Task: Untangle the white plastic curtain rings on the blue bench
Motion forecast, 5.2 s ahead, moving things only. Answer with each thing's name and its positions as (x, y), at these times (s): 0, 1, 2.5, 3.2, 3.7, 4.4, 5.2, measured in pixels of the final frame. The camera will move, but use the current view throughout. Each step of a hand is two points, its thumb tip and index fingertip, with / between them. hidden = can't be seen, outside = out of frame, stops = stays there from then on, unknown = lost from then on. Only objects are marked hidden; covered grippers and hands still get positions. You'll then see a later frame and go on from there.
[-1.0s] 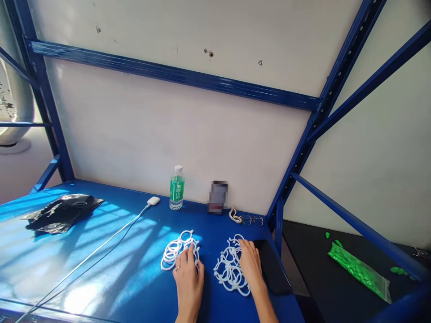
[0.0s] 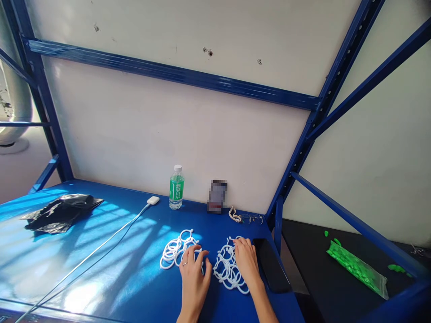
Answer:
white plastic curtain ring: (233, 246) (216, 247) (215, 257) (215, 262) (195, 256) hidden hidden
white plastic curtain ring: (239, 241) (239, 241) (239, 241) (239, 241) (239, 242) (236, 240) (217, 256)
left hand: (205, 257)/(209, 254) (215, 258)/(212, 243) (218, 259)/(216, 252) (220, 261)/(218, 257) (197, 252)/(192, 244) (203, 253)/(200, 242) (220, 262)/(217, 252)
right hand: (237, 243)/(231, 242) (227, 248)/(219, 253) (221, 246)/(214, 247) (220, 248)/(215, 253) (243, 242)/(235, 237) (234, 239)/(233, 243) (222, 246)/(218, 247)

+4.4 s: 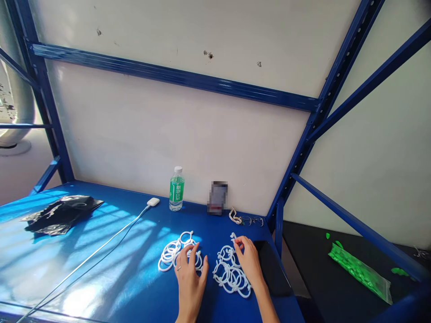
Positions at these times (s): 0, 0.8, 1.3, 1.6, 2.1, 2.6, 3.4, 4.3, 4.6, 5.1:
white plastic curtain ring: (236, 242) (217, 258) (219, 265) (219, 266) (205, 255) (195, 256) hidden hidden hidden hidden
white plastic curtain ring: hidden hidden hidden hidden hidden (227, 253) (214, 256) (214, 261) (215, 264) (215, 265)
left hand: (202, 256)/(200, 244) (220, 264)/(217, 255) (223, 267)/(223, 261) (223, 269)/(222, 265) (211, 259)/(204, 246) (194, 259)/(191, 246) (209, 259)/(211, 253) (218, 263)/(215, 250) (219, 263)/(219, 260) (219, 267)/(209, 271)
right hand: (234, 242)/(233, 245) (222, 248)/(218, 249) (221, 250)/(212, 258) (220, 250)/(213, 261) (229, 240)/(224, 240) (228, 255)/(224, 257) (221, 249)/(218, 256) (220, 251)/(210, 250) (222, 250)/(209, 255) (220, 251)/(210, 263)

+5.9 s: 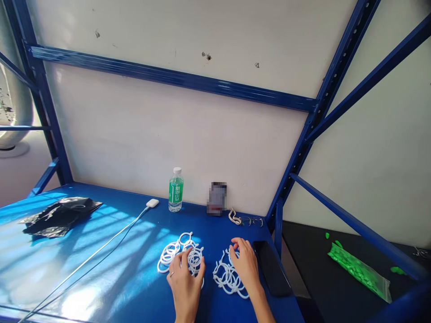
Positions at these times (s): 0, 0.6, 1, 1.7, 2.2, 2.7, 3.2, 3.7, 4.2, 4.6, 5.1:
white plastic curtain ring: hidden (232, 255) (229, 249) (214, 254) (217, 261) (217, 262) (208, 259) (196, 259) hidden hidden hidden
white plastic curtain ring: hidden hidden hidden hidden hidden hidden hidden (231, 257) (231, 255) (221, 253) (218, 257)
left hand: (198, 256)/(192, 248) (196, 259)/(193, 248) (205, 258)/(202, 247) (212, 262)/(213, 268) (218, 265)/(214, 264) (218, 266)/(207, 265) (213, 261)/(207, 259) (195, 261)/(196, 251) (199, 259)/(199, 251) (209, 261)/(211, 254) (219, 268)/(219, 271)
right hand: (233, 244)/(231, 244) (234, 252)/(230, 247) (229, 242)/(225, 237) (223, 247)/(216, 245) (220, 249)/(213, 253) (220, 250)/(214, 256) (226, 241)/(220, 241) (232, 254)/(230, 255) (233, 250)/(231, 254) (221, 246)/(221, 249) (218, 254)/(216, 254)

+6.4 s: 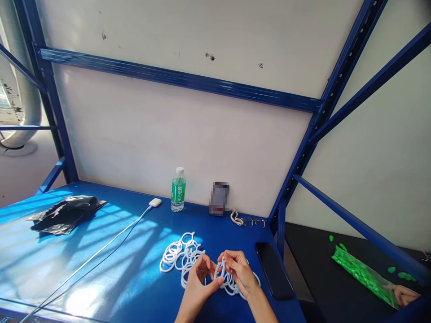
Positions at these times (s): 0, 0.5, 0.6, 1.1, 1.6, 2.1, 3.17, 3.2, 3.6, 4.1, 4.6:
white plastic curtain ring: (220, 270) (221, 262) (219, 261) (198, 257) hidden hidden hidden hidden hidden hidden hidden
white plastic curtain ring: hidden hidden hidden hidden (222, 262) (221, 265) (207, 253) (208, 253) (215, 259) (215, 259) (213, 265)
white plastic curtain ring: hidden hidden hidden hidden (228, 258) (223, 251) (221, 252) (222, 251) (235, 247) (236, 259) hidden
left hand: (223, 276)/(210, 271) (220, 269)/(213, 265) (218, 267)/(213, 263) (202, 258)/(196, 250) (201, 259)/(200, 251) (216, 264)/(218, 260) (209, 258)/(213, 266) (209, 258)/(213, 266) (213, 261)/(215, 271) (219, 265)/(215, 265) (219, 267)/(216, 255)
right hand: (223, 252)/(218, 263) (230, 243)/(217, 251) (232, 241)/(221, 247) (226, 267)/(219, 264) (227, 253)/(224, 257) (226, 246)/(224, 249) (226, 246)/(223, 244) (227, 245)/(223, 243) (238, 239)/(235, 238) (240, 252)/(232, 253) (218, 255)/(216, 257)

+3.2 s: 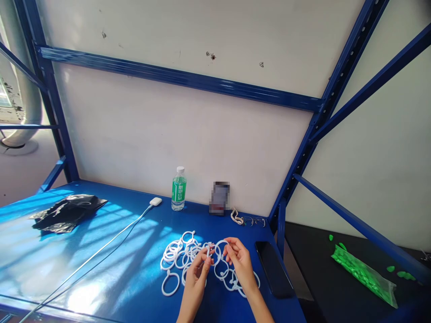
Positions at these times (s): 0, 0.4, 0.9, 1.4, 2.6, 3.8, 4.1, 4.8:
white plastic curtain ring: (208, 251) (215, 258) (215, 258) (213, 264) (219, 262) (198, 257) hidden hidden
white plastic curtain ring: (222, 249) (235, 246) (236, 258) hidden hidden hidden hidden hidden
white plastic curtain ring: hidden hidden hidden hidden (221, 272) (222, 268) (221, 256) (221, 257)
left hand: (210, 257)/(213, 265) (213, 259)/(215, 270) (219, 263)/(215, 263) (219, 266)/(216, 254) (217, 262)/(214, 261) (203, 259)/(201, 254) (208, 258)/(208, 254) (221, 267)/(221, 267)
right hand: (227, 244)/(223, 242) (239, 238)/(236, 237) (240, 251)/(232, 252) (219, 253)/(216, 255) (223, 248)/(215, 255) (229, 258)/(227, 262) (222, 247)/(222, 253) (227, 244)/(219, 254)

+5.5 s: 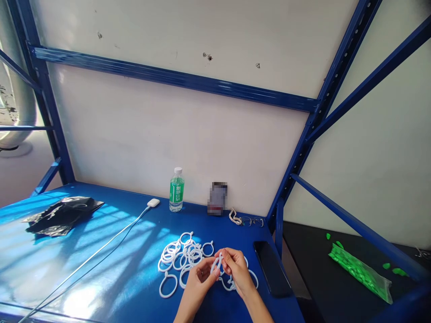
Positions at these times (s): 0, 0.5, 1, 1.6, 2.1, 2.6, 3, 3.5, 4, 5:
white plastic curtain ring: (241, 264) (241, 264) (241, 264) (232, 260) (223, 257) (219, 257) (215, 257) (214, 259) (213, 262) (216, 264)
white plastic curtain ring: (217, 265) (217, 268) (207, 251) hidden hidden hidden hidden hidden hidden hidden
left hand: (219, 267)/(221, 260) (221, 272)/(223, 262) (207, 260)/(202, 246) (198, 259)/(195, 247) (216, 266)/(221, 256) (218, 267)/(219, 267) (216, 267)/(215, 256) (214, 262)/(213, 256) (215, 263)/(218, 253) (217, 264)/(221, 261)
right hand: (222, 248)/(215, 258) (222, 250)/(216, 262) (236, 244)/(230, 240) (239, 254)/(233, 252) (225, 247)/(218, 247) (228, 243)/(220, 248) (223, 249)/(219, 253) (222, 251)/(217, 253) (222, 250)/(214, 253) (221, 251)/(215, 259)

